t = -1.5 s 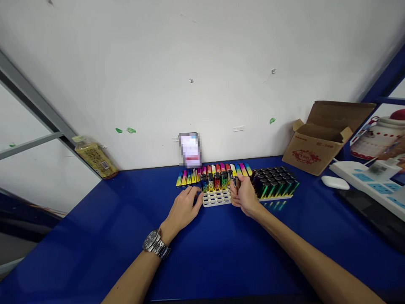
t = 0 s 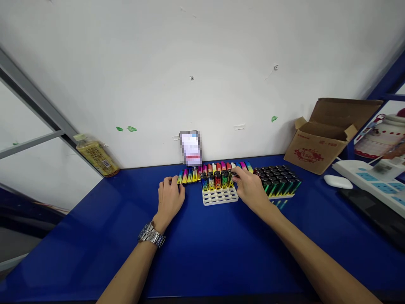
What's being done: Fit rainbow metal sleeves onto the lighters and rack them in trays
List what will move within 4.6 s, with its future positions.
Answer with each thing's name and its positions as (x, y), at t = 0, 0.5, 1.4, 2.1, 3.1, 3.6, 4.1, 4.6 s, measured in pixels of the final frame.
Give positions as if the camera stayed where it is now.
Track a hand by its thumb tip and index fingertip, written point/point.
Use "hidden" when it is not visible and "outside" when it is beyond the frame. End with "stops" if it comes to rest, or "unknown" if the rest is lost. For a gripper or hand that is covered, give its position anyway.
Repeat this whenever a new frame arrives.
white slotted lighter tray: (220, 195) (217, 196) (211, 197) (211, 196) (211, 196) (214, 196) (218, 196) (220, 195)
yellow gradient lighter: (231, 179) (229, 179) hidden (222, 179) stops
blue-green gradient lighter: (180, 177) (179, 178) (203, 182) (232, 187) (233, 186) (219, 184) (208, 188) (209, 186)
left hand: (179, 184)/(179, 176) (178, 184)/(178, 184) (201, 192)/(203, 179) (191, 186)/(194, 184) (192, 184)/(192, 182) (195, 189)/(196, 183) (198, 191)/(201, 185) (191, 187)/(194, 180)
right hand: (238, 179)/(230, 174) (228, 182)/(230, 184) (214, 193)/(210, 187) (232, 172)/(229, 194) (233, 176)/(231, 190) (216, 185)/(213, 181) (211, 188)/(205, 186) (207, 187)/(210, 191)

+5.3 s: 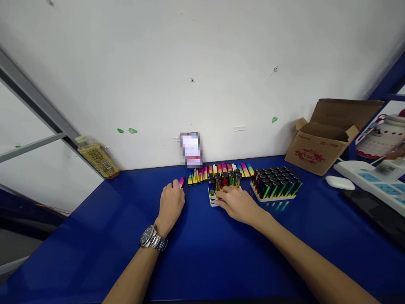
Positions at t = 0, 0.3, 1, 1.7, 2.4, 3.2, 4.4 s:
pink-yellow gradient lighter: (181, 182) (180, 184) (228, 178) (232, 183) (231, 181) (219, 183) (212, 186)
left hand: (179, 188)/(179, 189) (177, 189)/(178, 194) (206, 197)/(205, 203) (197, 189)/(192, 200) (197, 189)/(193, 200) (198, 190)/(193, 202) (194, 189)/(195, 179)
right hand: (217, 200)/(218, 201) (211, 199)/(213, 201) (221, 181)/(222, 186) (223, 179)/(239, 197) (223, 177)/(238, 193) (215, 187)/(218, 182) (213, 189)/(212, 193)

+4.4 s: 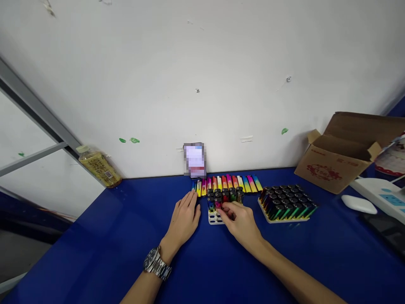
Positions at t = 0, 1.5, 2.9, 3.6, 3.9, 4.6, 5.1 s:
blue-yellow gradient lighter: (194, 186) (212, 206) (240, 201) (241, 200) (235, 202) (225, 200) (222, 204)
left hand: (198, 205)/(199, 192) (207, 216)/(210, 206) (201, 206)/(204, 212) (201, 206)/(204, 212) (201, 207)/(204, 213) (198, 204)/(201, 208) (194, 170)/(194, 173)
right hand: (219, 209)/(218, 211) (217, 215)/(213, 213) (231, 198)/(246, 220) (237, 192)/(246, 217) (238, 193)/(227, 198) (225, 205)/(225, 197) (223, 207)/(220, 201)

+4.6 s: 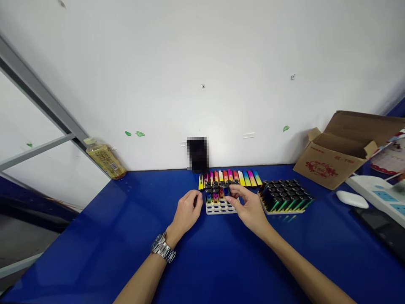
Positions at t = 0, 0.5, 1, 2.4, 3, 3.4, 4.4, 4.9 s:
silver-yellow gradient lighter: (201, 182) (201, 182) (201, 182) (193, 178) (242, 188) (243, 193) (242, 188) (234, 193)
left hand: (200, 194)/(203, 199) (197, 163)/(197, 166) (199, 162)/(199, 166) (195, 187)/(191, 180) (193, 189)/(196, 196) (197, 188)/(197, 198) (199, 189)/(194, 201) (199, 190)/(194, 202)
right hand: (226, 196)/(226, 189) (224, 198)/(221, 193) (223, 198)/(221, 196) (229, 197)/(224, 198) (240, 184)/(238, 194) (243, 180)/(246, 206) (242, 181)/(237, 187) (234, 192)/(228, 190)

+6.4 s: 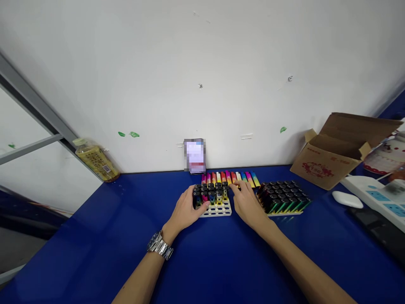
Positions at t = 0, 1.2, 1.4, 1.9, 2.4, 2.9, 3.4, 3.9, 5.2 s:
magenta gradient lighter: (228, 178) (238, 187) (242, 185) (246, 194) (244, 195) (243, 196) (240, 190) (228, 196) (226, 197)
right hand: (238, 194)/(228, 187) (237, 192)/(238, 189) (238, 188)/(242, 188) (248, 186)/(246, 200) (245, 187)/(243, 202) (243, 187)/(241, 201) (238, 185)/(235, 188) (228, 195)/(226, 192) (231, 192)/(231, 192)

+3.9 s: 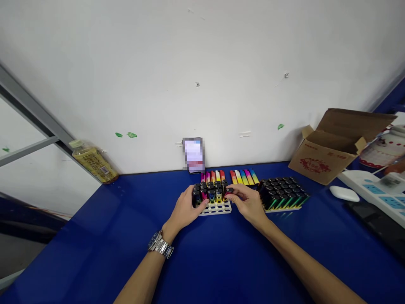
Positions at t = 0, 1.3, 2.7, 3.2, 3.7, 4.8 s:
red-orange gradient lighter: (222, 176) (226, 182) (245, 185) (245, 191) (246, 191) (220, 204)
left hand: (207, 199)/(201, 191) (207, 198)/(201, 191) (206, 198)/(202, 190) (207, 198)/(202, 190) (207, 198)/(202, 190) (211, 214)/(202, 183)
right hand: (228, 193)/(225, 190) (230, 189)/(230, 190) (238, 192)/(237, 192) (244, 179)/(246, 199) (245, 178)/(246, 199) (215, 208)/(213, 206)

